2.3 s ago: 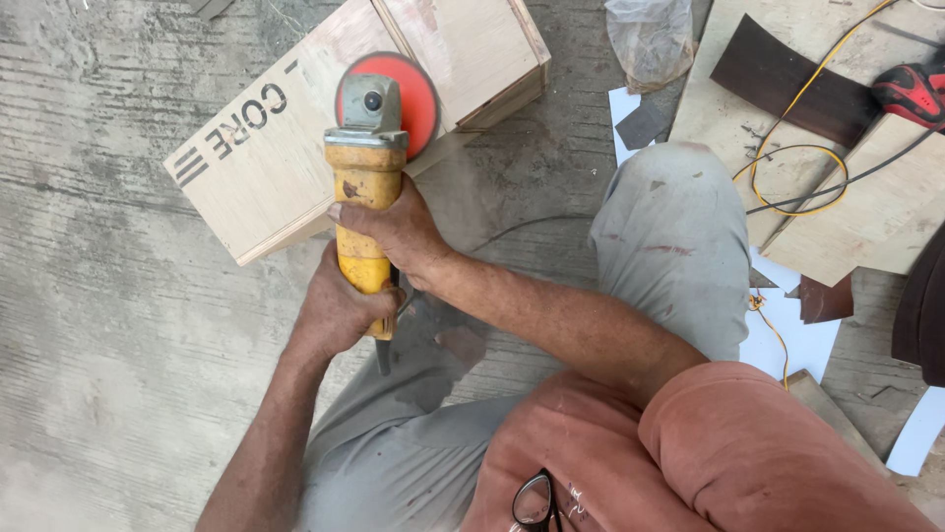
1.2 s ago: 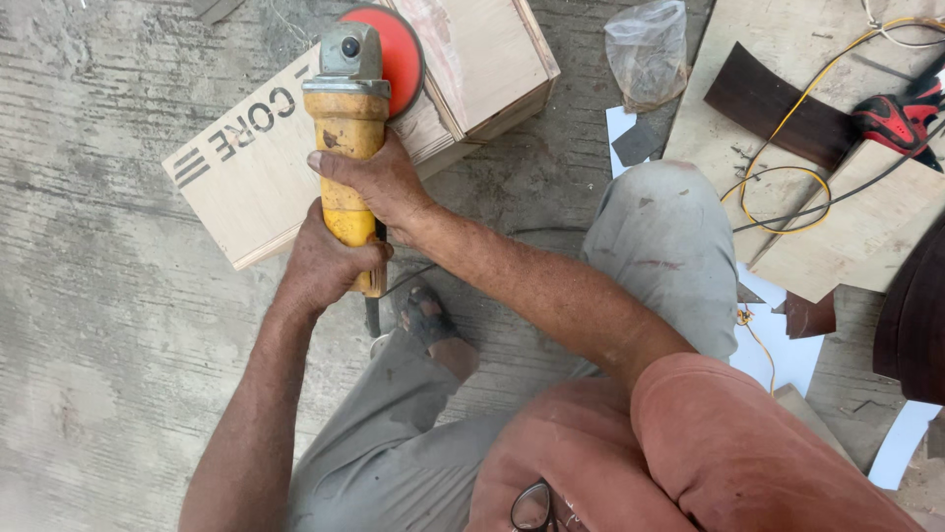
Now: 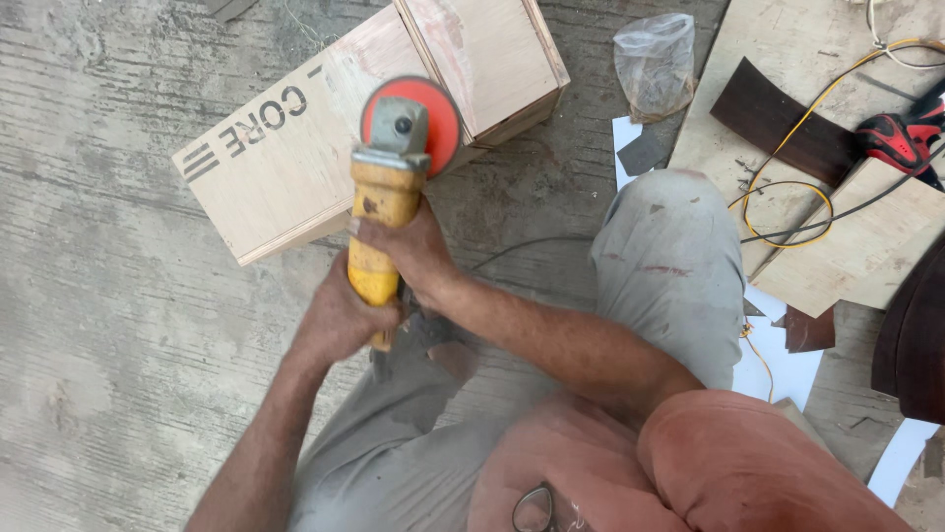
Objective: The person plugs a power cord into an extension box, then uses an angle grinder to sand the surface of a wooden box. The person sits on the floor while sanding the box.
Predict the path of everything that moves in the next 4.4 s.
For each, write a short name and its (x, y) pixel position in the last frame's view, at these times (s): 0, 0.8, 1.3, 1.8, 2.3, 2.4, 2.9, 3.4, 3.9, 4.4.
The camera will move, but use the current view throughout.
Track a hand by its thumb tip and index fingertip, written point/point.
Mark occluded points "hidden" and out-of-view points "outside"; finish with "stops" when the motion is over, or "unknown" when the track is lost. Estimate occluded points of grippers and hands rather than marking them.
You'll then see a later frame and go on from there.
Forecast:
yellow angle grinder with red sanding disc: (387, 192) (382, 117) (361, 94) (395, 145) (390, 173) (374, 136) (347, 138) (454, 73) (404, 177) (451, 58)
left hand: (399, 314)/(369, 257) (395, 240)/(357, 180) (385, 213)/(343, 158) (400, 265)/(374, 208) (398, 286)/(370, 228) (390, 254)/(359, 204) (383, 246)/(350, 205) (457, 204)/(420, 147) (419, 291)/(387, 233) (426, 192)/(409, 126)
right hand: (352, 225)/(367, 195) (349, 150)/(365, 118) (329, 123)/(340, 96) (359, 172)/(373, 148) (356, 197)/(369, 170) (343, 163)/(354, 143) (319, 163)/(328, 142) (420, 95)/(424, 81) (373, 202)/(381, 176) (413, 72)/(425, 54)

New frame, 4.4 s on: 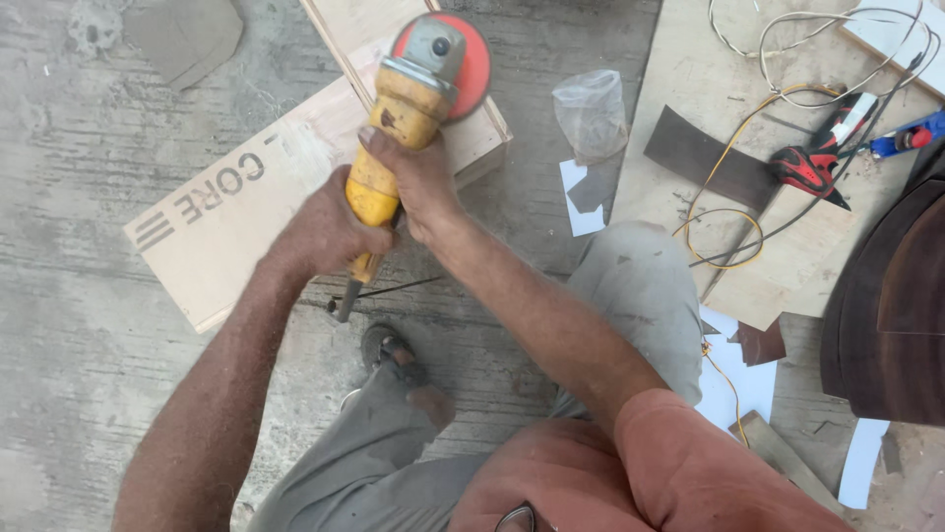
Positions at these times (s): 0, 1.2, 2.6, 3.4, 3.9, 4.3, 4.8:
yellow angle grinder with red sanding disc: (402, 121) (325, 23) (351, 74) (357, 7) (285, 63) (330, 127) (374, 215)
left hand: (386, 245)/(366, 183) (343, 156)/(328, 112) (343, 192)/(338, 141) (372, 125)/(341, 75) (315, 182)/(297, 141) (342, 246)/(328, 198) (368, 326)/(349, 262)
right hand: (365, 136)/(377, 118) (282, 33)/(292, 39) (308, 70)/(314, 65) (327, 2)/(329, 4) (253, 73)/(261, 72) (297, 143)/(307, 129) (340, 233)/(354, 207)

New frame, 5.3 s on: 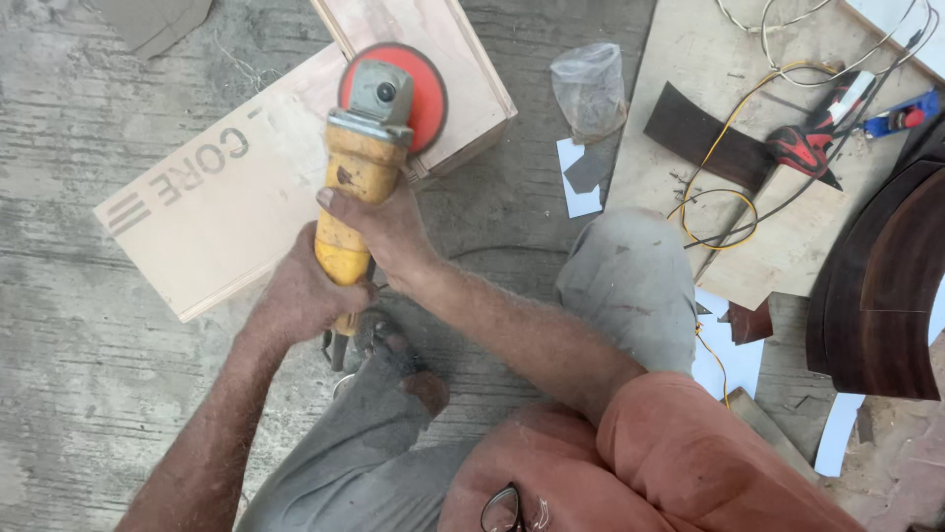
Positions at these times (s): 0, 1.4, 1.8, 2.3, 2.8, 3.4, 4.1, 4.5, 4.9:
yellow angle grinder with red sanding disc: (362, 170) (358, 233) (414, 204) (266, 281) (365, 189) (235, 291) (328, 188) (223, 280) (210, 245)
left hand: (368, 294)/(338, 235) (396, 346)/(352, 294) (438, 328)/(390, 274) (354, 357)/(327, 328) (428, 292)/(374, 259) (332, 345)/(296, 327) (397, 282)/(341, 254) (321, 338)/(280, 320) (306, 311)/(278, 293)
right hand: (329, 197)/(346, 167) (341, 263)/(344, 237) (392, 233)/(392, 220) (253, 316)/(257, 298) (349, 214)/(347, 197) (227, 316)/(229, 297) (308, 208)/(310, 202) (217, 300)/(220, 284) (200, 271)/(208, 261)

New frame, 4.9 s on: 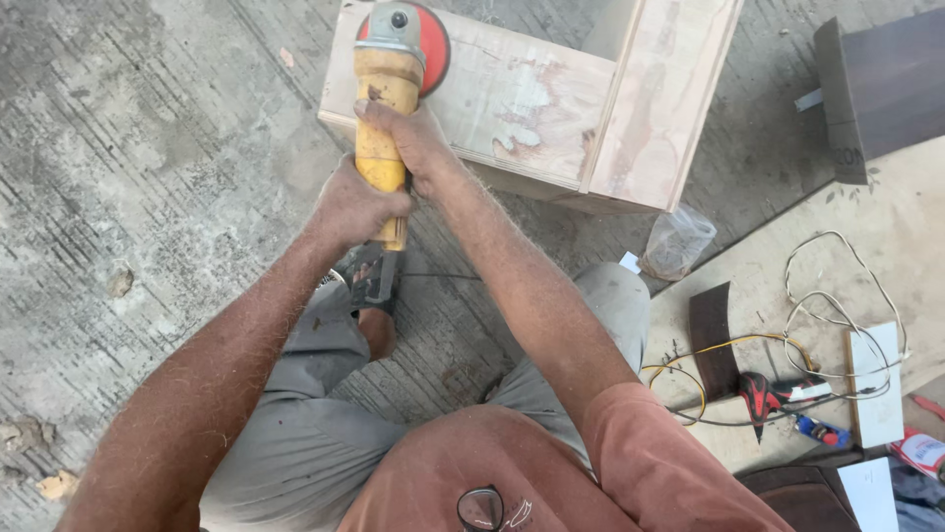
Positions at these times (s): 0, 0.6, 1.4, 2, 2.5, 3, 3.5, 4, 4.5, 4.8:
yellow angle grinder with red sanding disc: (387, 100) (545, 139) (558, 143) (523, 167) (490, 188) (475, 195) (540, 221) (571, 207) (399, 204) (501, 221)
left hand: (405, 208)/(386, 175) (524, 242)/(493, 185) (526, 246)/(500, 194) (499, 271)/(476, 219) (480, 293)/(457, 243) (472, 301)/(446, 251) (517, 323)/(488, 267) (538, 309)/(509, 252) (425, 303)/(401, 265) (495, 327)/(461, 275)
right hand: (364, 110)/(365, 106) (527, 134)/(524, 126) (535, 146)/(535, 133) (500, 175)/(503, 162) (468, 199)/(474, 182) (454, 209)/(457, 194) (520, 228)/(517, 220) (554, 210)/(543, 204) (378, 219)/(383, 202) (479, 236)/(479, 220)

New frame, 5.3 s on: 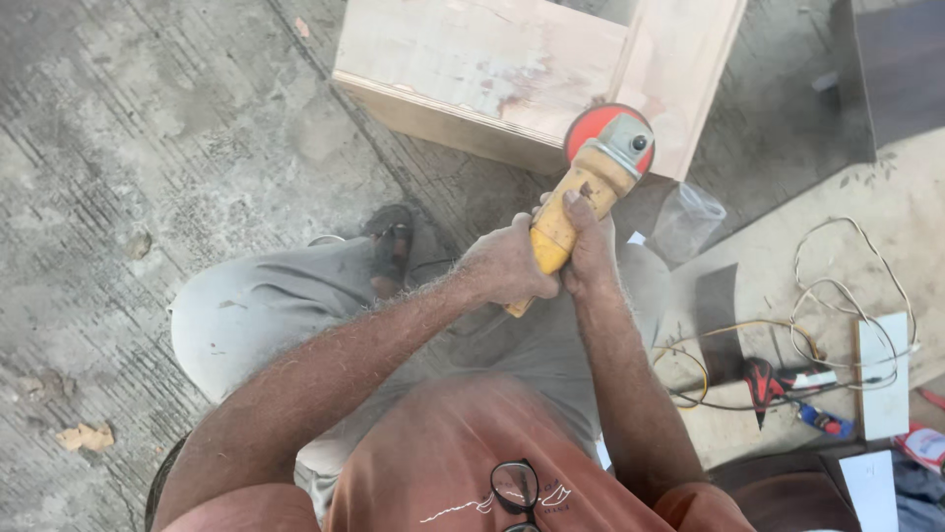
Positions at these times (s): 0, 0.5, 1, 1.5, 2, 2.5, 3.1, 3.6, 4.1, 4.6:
yellow angle grinder with red sanding disc: (588, 192) (340, 140) (507, 170) (628, 176) (532, 146) (537, 114) (535, 116) (524, 126) (508, 174) (581, 220)
left hand: (545, 288)/(515, 239) (388, 230)/(379, 204) (500, 271)/(468, 225) (585, 271)/(558, 217) (517, 250)/(484, 199) (517, 220)/(489, 174) (511, 218)/(490, 172) (502, 230)/(481, 182) (481, 275)/(459, 222) (510, 252)/(500, 203)
right hand: (567, 195)/(559, 184) (316, 153)/(320, 142) (487, 176)/(487, 164) (610, 175)/(599, 169) (513, 147)/(512, 138) (514, 118)/(509, 110) (510, 117)/(506, 108) (502, 129)/(505, 119) (486, 182)/(491, 168) (557, 234)/(562, 206)

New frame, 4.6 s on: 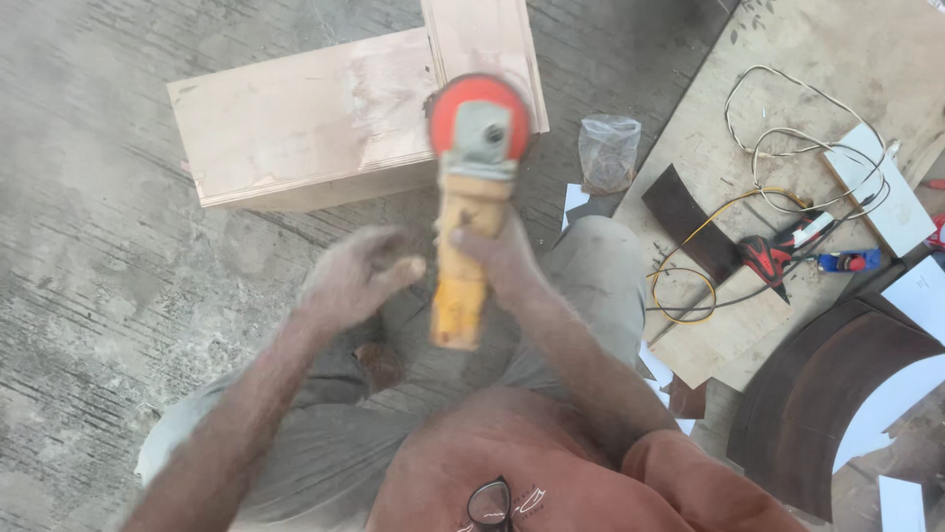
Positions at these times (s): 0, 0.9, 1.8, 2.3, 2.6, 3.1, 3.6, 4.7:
yellow angle grinder with red sanding disc: (472, 210) (594, 170) (572, 162) (390, 125) (391, 122) (389, 138) (394, 128) (379, 156)
left hand: (426, 271)/(404, 231) (490, 128)/(453, 51) (456, 118)/(414, 74) (420, 197)/(408, 175) (419, 191)/(409, 168) (424, 206)/(405, 188) (426, 197)/(409, 179) (418, 225)/(398, 209)
right hand: (455, 235)/(453, 206) (588, 188)/(576, 159) (560, 174)/(550, 149) (368, 127)/(364, 122) (370, 124)/(364, 119) (369, 142)/(365, 136) (374, 133)/(368, 129) (359, 169)/(357, 157)

